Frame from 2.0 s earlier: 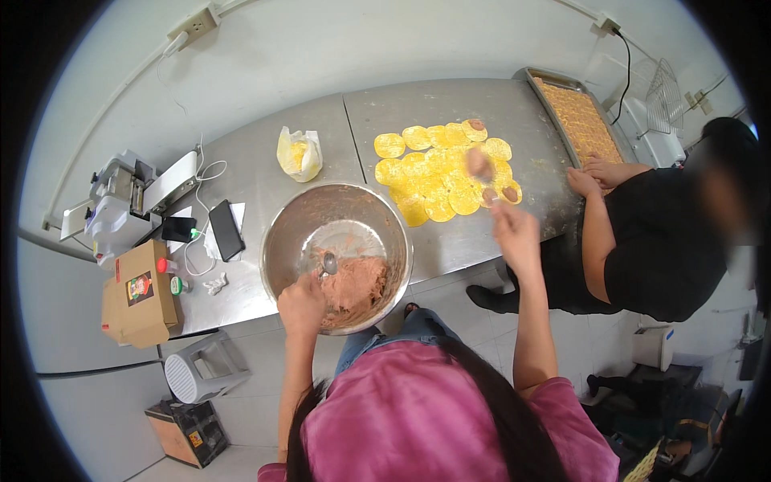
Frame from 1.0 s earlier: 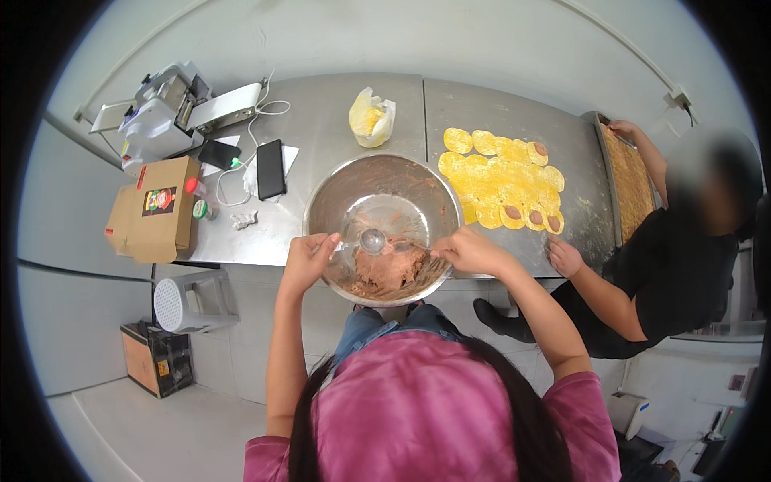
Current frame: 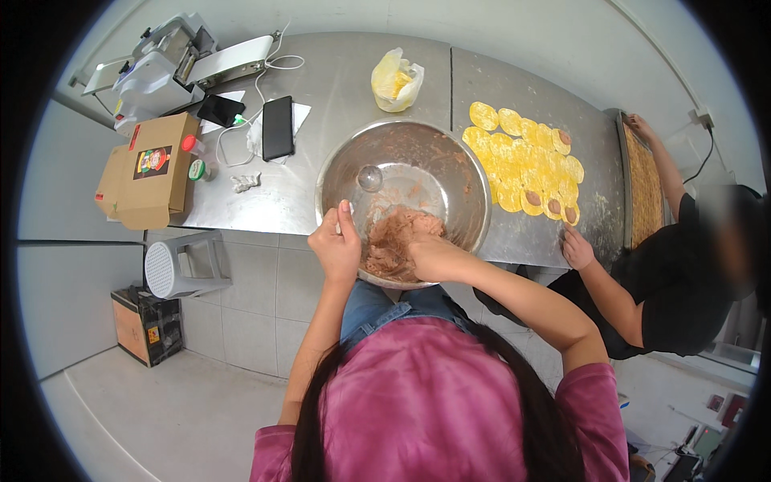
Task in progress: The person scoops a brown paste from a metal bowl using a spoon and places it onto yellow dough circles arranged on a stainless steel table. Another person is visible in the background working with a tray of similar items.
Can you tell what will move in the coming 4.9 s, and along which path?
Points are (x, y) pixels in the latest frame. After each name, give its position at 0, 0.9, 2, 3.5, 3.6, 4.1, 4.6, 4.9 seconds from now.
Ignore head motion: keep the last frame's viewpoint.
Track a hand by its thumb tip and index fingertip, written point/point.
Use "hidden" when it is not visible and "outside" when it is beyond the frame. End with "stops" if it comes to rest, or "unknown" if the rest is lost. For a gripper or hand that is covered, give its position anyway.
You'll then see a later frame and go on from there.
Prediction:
metal tablespoon: (397, 218) (407, 194) (421, 196) (416, 206) (419, 206) (420, 202) (425, 201) (439, 197)
round metal measuring spoon: (367, 182) (378, 193) (382, 194) (385, 194) (387, 194) (384, 194) (385, 190) (385, 174)
left hand: (344, 203)/(347, 223) (351, 201)/(353, 225) (369, 199)/(367, 222) (370, 198)/(362, 213) (367, 197)/(360, 213) (369, 197)/(364, 221) (351, 189)/(352, 212) (353, 165)/(341, 187)
right hand: (418, 262)/(417, 261) (448, 234)/(438, 203) (457, 241)/(449, 203) (446, 250)/(440, 219) (447, 250)/(442, 218) (451, 248)/(447, 213) (446, 236)/(447, 236) (437, 223)/(442, 207)

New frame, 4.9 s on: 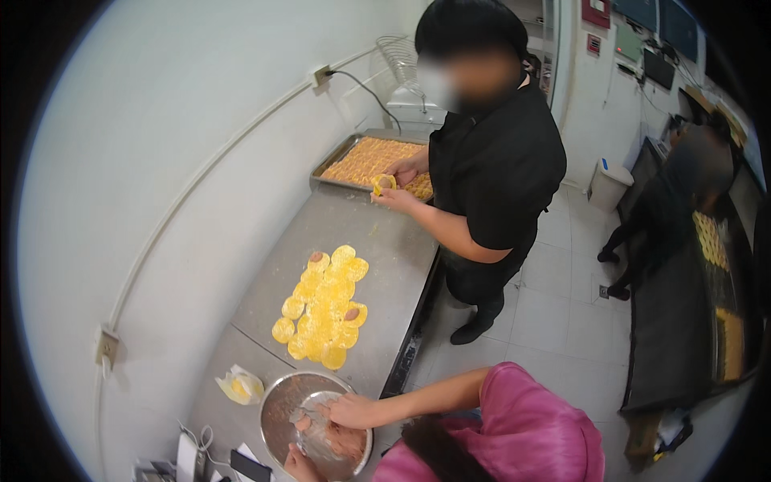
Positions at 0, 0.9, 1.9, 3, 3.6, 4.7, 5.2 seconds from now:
metal tablespoon: (316, 407) (308, 391) (308, 408) (314, 412) (309, 414) (292, 380) (342, 332)
round metal measuring spoon: (301, 425) (295, 399) (301, 419) (307, 420) (305, 426) stops
left hand: (287, 443)/(300, 457) (283, 419)/(282, 420) (300, 429)/(307, 439) (307, 430)/(313, 441) (297, 435)/(307, 444) (303, 438)/(310, 448) (302, 444)/(310, 454)
right hand: (334, 415)/(325, 407) (325, 398)/(326, 395) (341, 408)/(343, 405) (338, 414)/(341, 413) (340, 410)/(336, 404) (323, 371)/(328, 381) (373, 321)/(369, 319)

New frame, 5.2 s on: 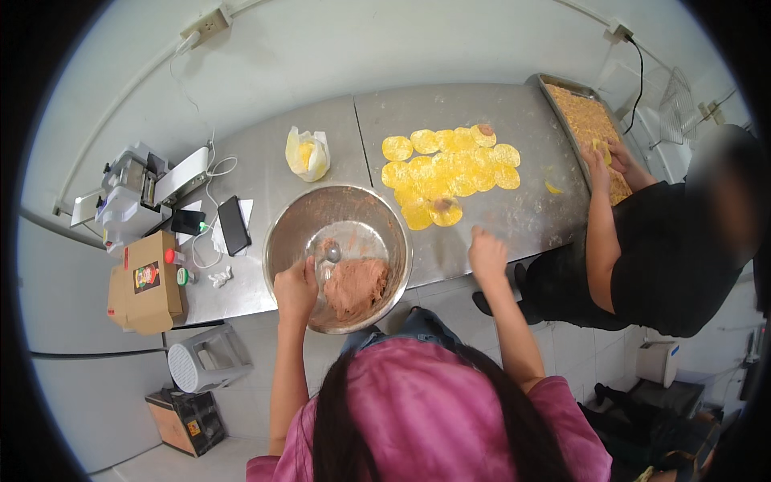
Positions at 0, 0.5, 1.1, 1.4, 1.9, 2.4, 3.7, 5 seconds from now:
metal tablespoon: (451, 210) (408, 176) (458, 218) (474, 221) (491, 202) (359, 256) (352, 304) (339, 243)
round metal measuring spoon: (330, 254) (335, 266) (331, 272) (333, 272) (333, 273) (330, 272) (290, 249) (323, 256)
yellow dough circle: (446, 213) (446, 213) (450, 216) (467, 210) stops
left hand: (310, 260)/(305, 274) (311, 267)/(305, 281) (309, 274)/(303, 290) (309, 272)/(304, 287) (308, 275)/(304, 285) (296, 275)/(298, 287) (276, 276)/(288, 288) (299, 268)/(306, 286)
right hand: (484, 233)/(483, 227) (441, 206)/(441, 204) (481, 240)/(479, 225) (490, 247)/(490, 235) (495, 235)/(494, 230) (398, 253)/(392, 251) (368, 295)/(369, 294) (396, 280)/(374, 251)

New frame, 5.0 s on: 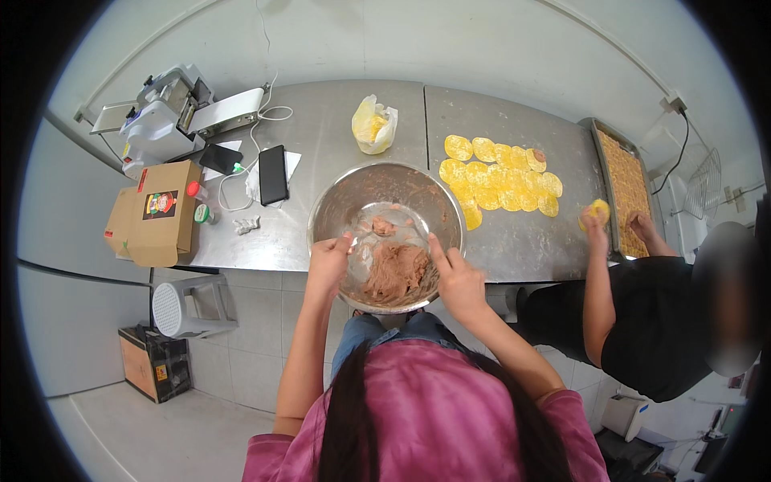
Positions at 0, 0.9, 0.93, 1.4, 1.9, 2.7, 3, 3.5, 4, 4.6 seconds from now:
metal tablespoon: (400, 219) (397, 232) (398, 232) (400, 241) (402, 240) (397, 238) (406, 243) (488, 217) hidden hidden
left hand: (348, 233)/(351, 253) (345, 233)/(351, 255) (345, 233)/(350, 256) (344, 245)/(345, 265) (357, 239)/(352, 254) (368, 244)/(356, 257) (372, 243)/(360, 256) (369, 242)/(357, 256) (364, 257)/(363, 250) (406, 227)/(410, 217)
right hand: (445, 271)/(435, 237) (434, 276)/(425, 248) (434, 276)/(426, 248) (433, 266)/(424, 247) (433, 284)/(429, 254) (427, 269)/(426, 259) (445, 257)/(439, 264) (499, 252)/(498, 250) (446, 240)/(444, 227) (410, 246)/(409, 231)

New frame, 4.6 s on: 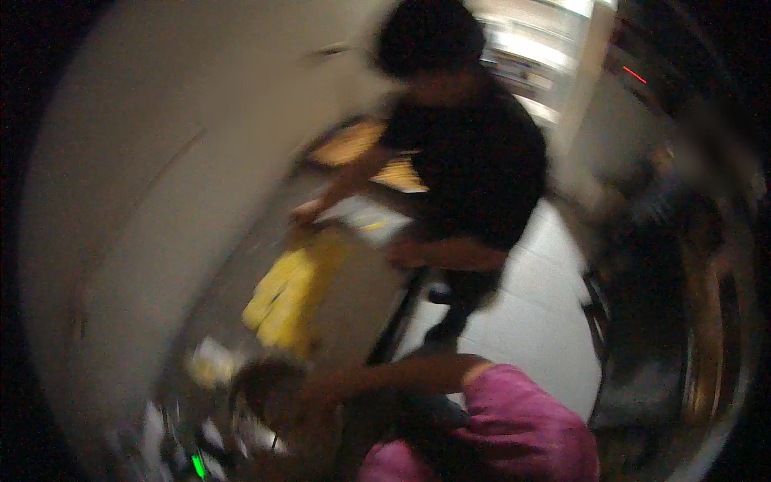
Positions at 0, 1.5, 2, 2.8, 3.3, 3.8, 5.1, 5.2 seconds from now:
metal tablespoon: hidden hidden (384, 383) (319, 408) (302, 422) (327, 445) hidden hidden
left hand: (284, 405)/(280, 395) (508, 301)/(510, 283) (532, 280)/(533, 265) (262, 456)/(249, 448) (280, 455)/(295, 461) (282, 458)/(297, 462) (268, 457)/(275, 449) (268, 455)/(275, 448)
right hand: (301, 409)/(290, 403) (325, 409)/(325, 413) (397, 399)/(395, 406) (336, 414)/(333, 413) (321, 418)/(324, 414) (337, 432)/(339, 428) (290, 388)/(292, 391) (291, 387)/(293, 390)

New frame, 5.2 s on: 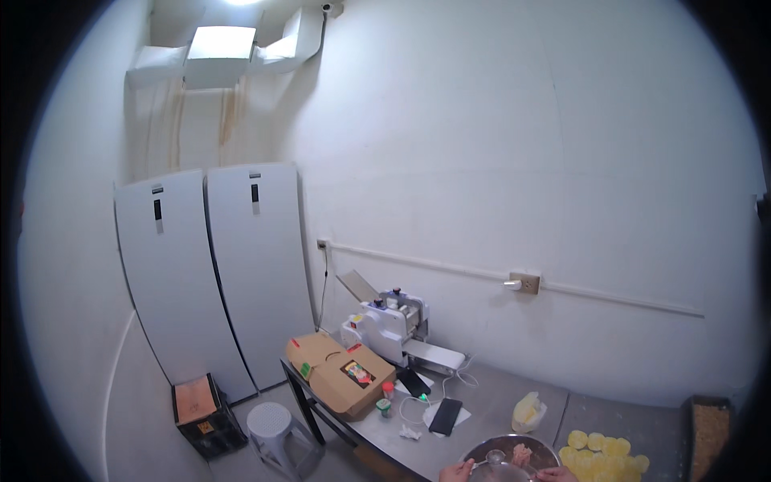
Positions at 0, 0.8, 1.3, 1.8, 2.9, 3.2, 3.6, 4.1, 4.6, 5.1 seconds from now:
metal tablespoon: hidden (524, 481) outside (521, 476) (516, 480) (516, 479) outside (519, 479) (521, 472) (554, 464)
round metal measuring spoon: (494, 458) (500, 473) (496, 464) (496, 462) (495, 462) (498, 462) (512, 473) (504, 464) (510, 466) (510, 471)
left hand: (469, 459)/(470, 465) (491, 472)/outside (494, 470)/outside (494, 468)/(485, 480) (489, 467)/(482, 481) (486, 464)/(481, 478) (499, 475)/(487, 481) (494, 461)/(484, 469) (501, 468)/(489, 472) (501, 471)/(492, 474)
right hand: (539, 476)/(536, 478) outside outside outside outside outside outside outside outside outside

